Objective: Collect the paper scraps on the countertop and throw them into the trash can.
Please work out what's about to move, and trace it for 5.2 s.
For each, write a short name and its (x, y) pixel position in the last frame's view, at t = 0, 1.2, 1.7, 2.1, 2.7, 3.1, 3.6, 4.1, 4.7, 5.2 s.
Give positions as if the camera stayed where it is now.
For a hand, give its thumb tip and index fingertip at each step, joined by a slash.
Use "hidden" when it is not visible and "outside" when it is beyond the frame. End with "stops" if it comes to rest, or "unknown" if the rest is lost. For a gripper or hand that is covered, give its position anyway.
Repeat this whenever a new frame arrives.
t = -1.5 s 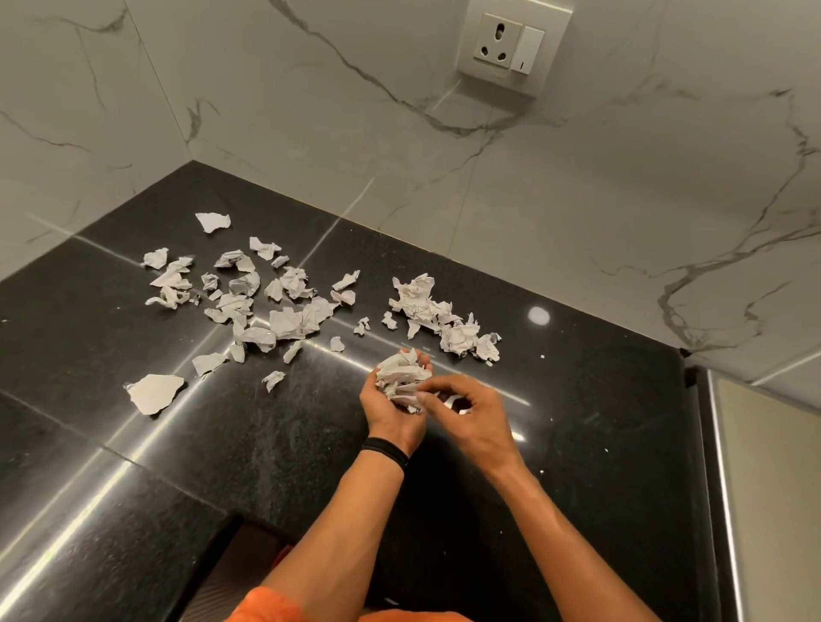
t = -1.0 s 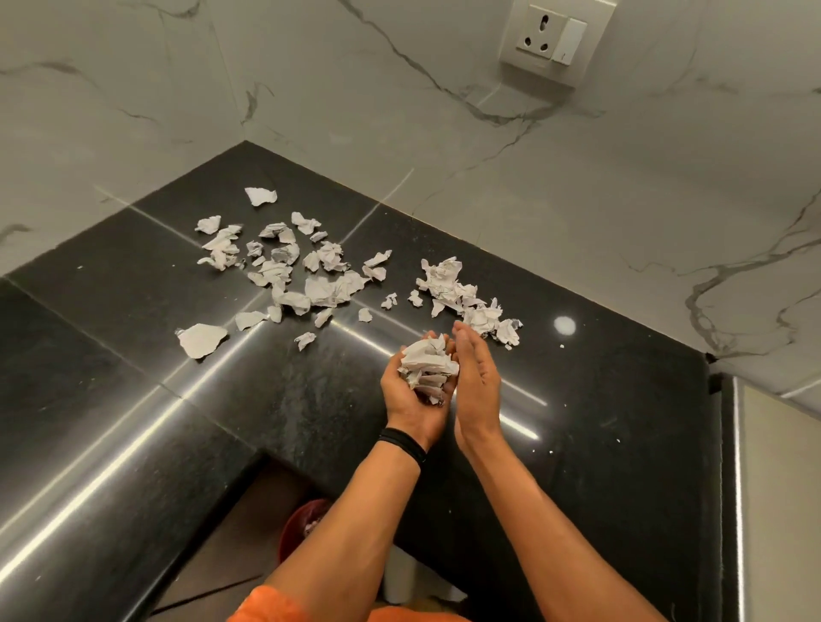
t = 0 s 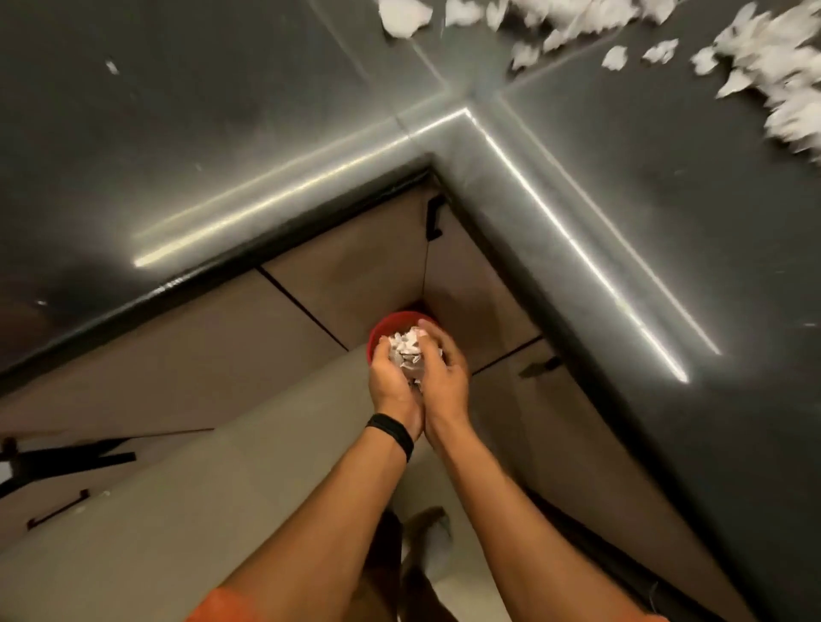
crumpled paper scrap: outside outside outside outside outside outside outside outside outside (769, 122)
left hand: (390, 342)/(418, 335) (385, 349)/(393, 345) (364, 312)/(390, 306) (483, 257)/(548, 252) outside outside outside outside (809, 77)/outside (797, 68)/(818, 95)
right hand: (420, 339)/(419, 328) (414, 348)/(411, 344) (410, 323)/(398, 306) (591, 315)/(575, 293) outside outside outside outside outside outside

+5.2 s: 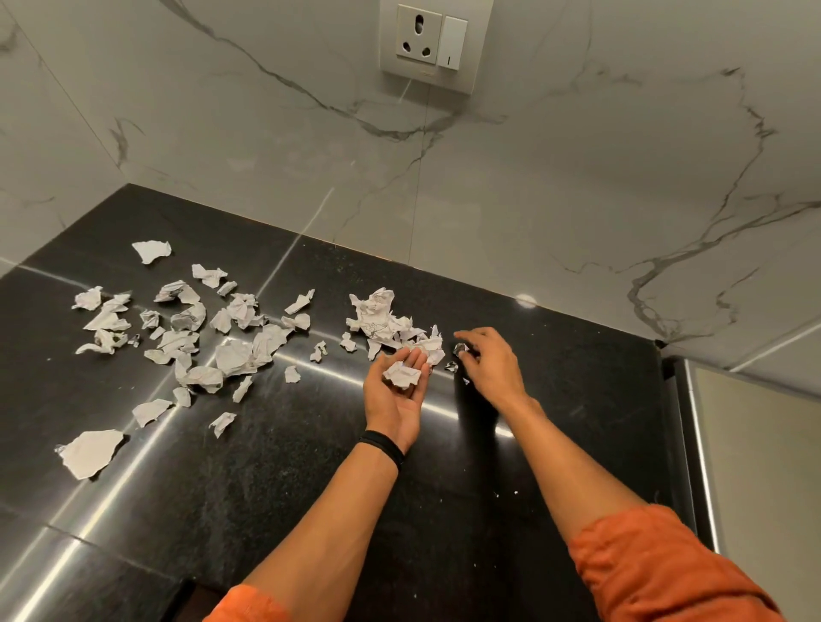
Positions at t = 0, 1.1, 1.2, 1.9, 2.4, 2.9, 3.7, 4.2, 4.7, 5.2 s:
bunch of crumpled paper scraps: (402, 375) (418, 385) (427, 386) (437, 386) (454, 384) (446, 384) (379, 392) (382, 394) (378, 392) (377, 390)
left hand: (389, 356)/(412, 353) (411, 363)/(430, 358) (421, 363)/(438, 357) (427, 364)/(448, 360) (442, 363)/(467, 361) (440, 364)/(458, 357) (361, 374)/(388, 361) (369, 375)/(395, 361) (363, 371)/(386, 363) (361, 374)/(385, 359)
right hand: (462, 351)/(456, 335) (439, 367)/(435, 360) (450, 364)/(443, 361) (462, 372)/(459, 363) (515, 368)/(513, 353) (464, 372)/(459, 363) (439, 360)/(445, 336) (435, 358)/(439, 342) (441, 369)/(441, 362) (410, 360)/(412, 350)

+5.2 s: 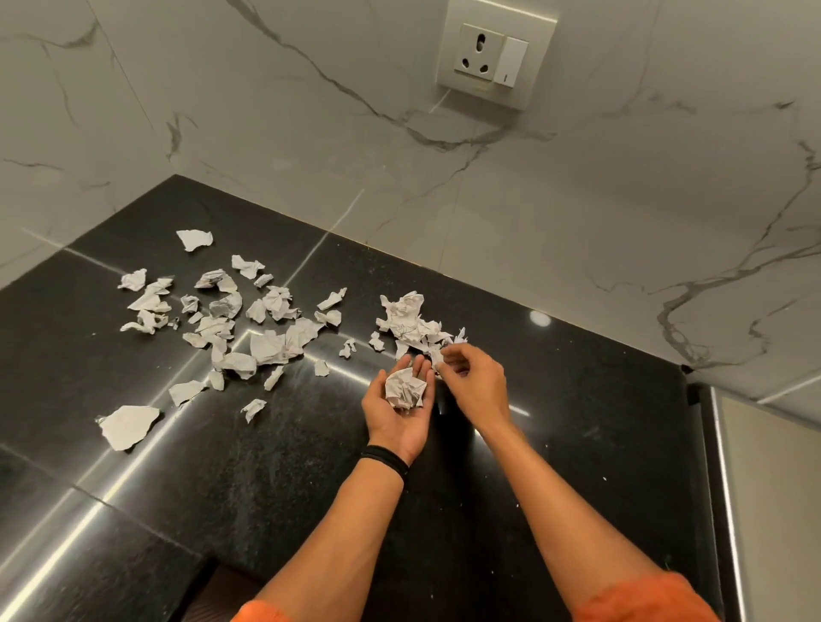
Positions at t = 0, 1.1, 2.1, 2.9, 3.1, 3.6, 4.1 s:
right hand: (440, 363)/(441, 353) (478, 349)/(471, 341) (438, 346)/(434, 344) (437, 444)/(453, 427) (446, 416)/(449, 415) (459, 332)/(457, 331) (460, 363)/(460, 357)

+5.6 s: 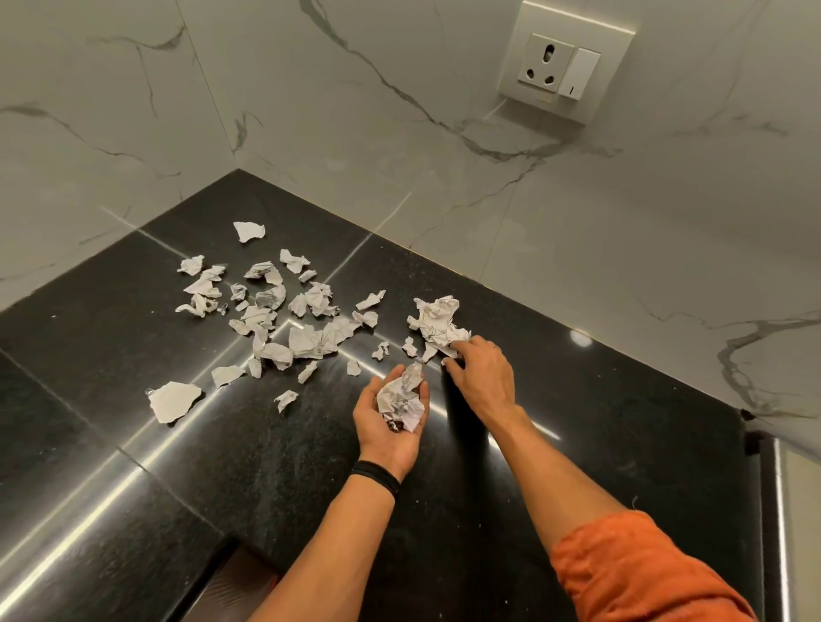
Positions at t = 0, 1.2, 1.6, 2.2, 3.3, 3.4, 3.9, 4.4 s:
bunch of crumpled paper scraps: (400, 400) (417, 405) (411, 402) (441, 399) (423, 400) (415, 399) (401, 389) (402, 385)
large crumpled paper piece: (436, 319) (436, 319) (436, 319) (436, 319) (436, 319) (431, 321) (445, 339) (398, 380)
left hand: (386, 380)/(406, 369) (401, 384)/(428, 376) (398, 380)/(422, 373) (425, 381)/(449, 372) (406, 380)/(434, 372) (398, 380)/(426, 372) (383, 372)/(404, 362) (382, 368)/(415, 357)
right hand: (447, 357)/(453, 350) (478, 374)/(482, 361) (471, 368)/(466, 360) (440, 412)/(441, 391) (459, 346)/(455, 333) (443, 347)/(446, 325) (466, 351)/(470, 340) (431, 415)/(432, 397)

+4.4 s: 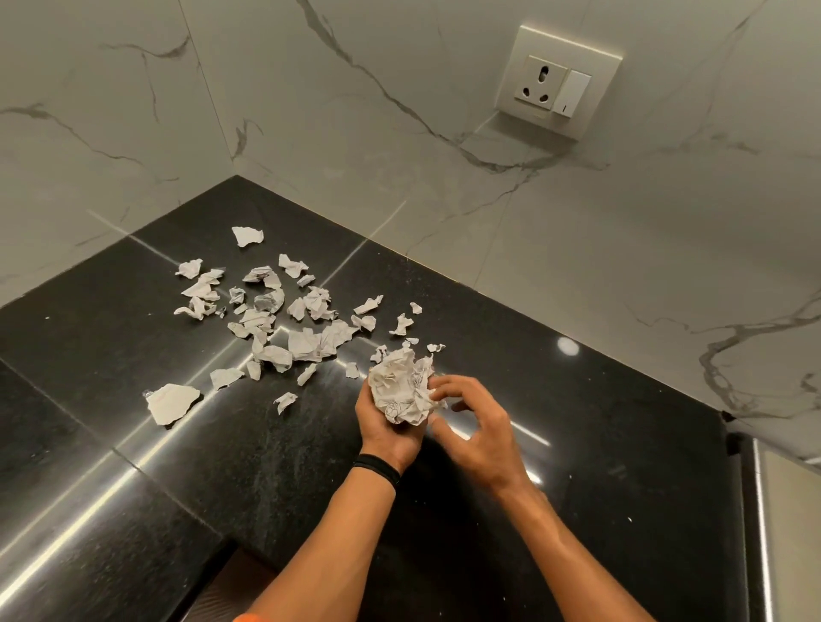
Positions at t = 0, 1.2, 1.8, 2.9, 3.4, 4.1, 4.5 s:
bunch of crumpled paper scraps: (402, 386) (378, 396) (371, 404) (379, 416) (305, 598) (316, 593) (315, 594)
left hand: (382, 370)/(415, 359) (350, 380)/(380, 368) (340, 386)/(367, 372) (375, 442)/(413, 458) outside outside/(298, 619) outside
right hand: (433, 413)/(434, 396) (422, 339)/(419, 327) (412, 355)/(406, 353) (402, 417)/(384, 408) outside (314, 619)/(311, 618) outside

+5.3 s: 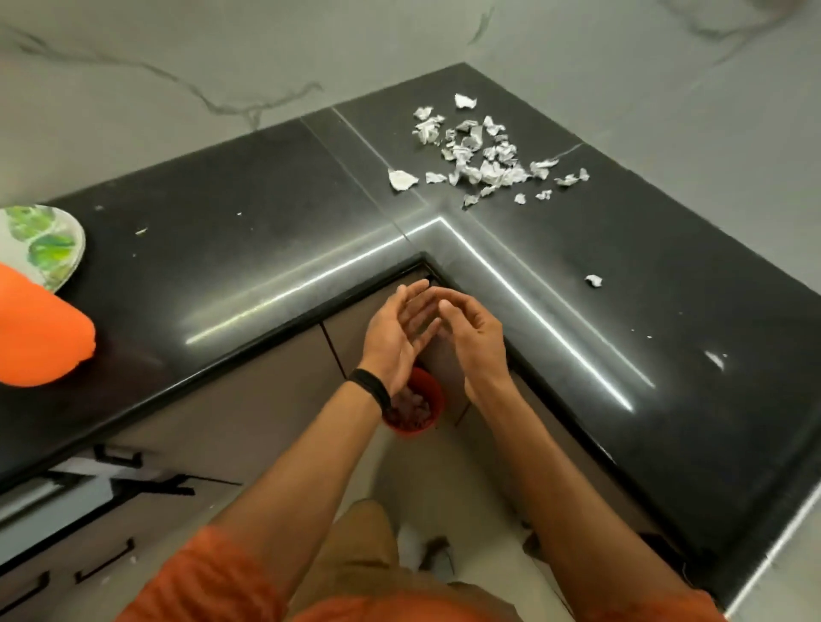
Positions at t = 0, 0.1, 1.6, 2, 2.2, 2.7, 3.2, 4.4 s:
large flat paper scrap: (403, 180) (403, 180) (403, 180) (403, 180) (403, 180) (397, 181) (371, 176) (403, 178)
small twisted paper scrap: (470, 200) (470, 200) (470, 200) (462, 201) (420, 170) (358, 185) hidden hidden
small flat paper scrap: (435, 177) (435, 177) (435, 177) (435, 177) (435, 177) (435, 177) (401, 161) hidden
narrow paper scrap: (486, 191) (486, 191) (486, 191) (486, 191) (486, 191) (486, 191) (486, 191) (451, 187)
tiny crumpled paper scrap: (594, 280) (594, 280) (472, 209) (405, 198) (405, 203) (358, 196) hidden hidden
left hand: (404, 292)/(429, 292) (412, 284)/(437, 285) (475, 185)/(498, 189) (407, 170)/(425, 175) (406, 173)/(422, 177) (354, 171)/(371, 172) (363, 164)/(385, 162) (393, 160)/(415, 164)
right hand: (443, 307)/(434, 296) (454, 302)/(445, 291) (483, 188)/(486, 180) (465, 199)/(459, 198) (416, 171)/(418, 165) (398, 182)/(398, 169) (401, 150)/(401, 147) (445, 177)/(442, 173)

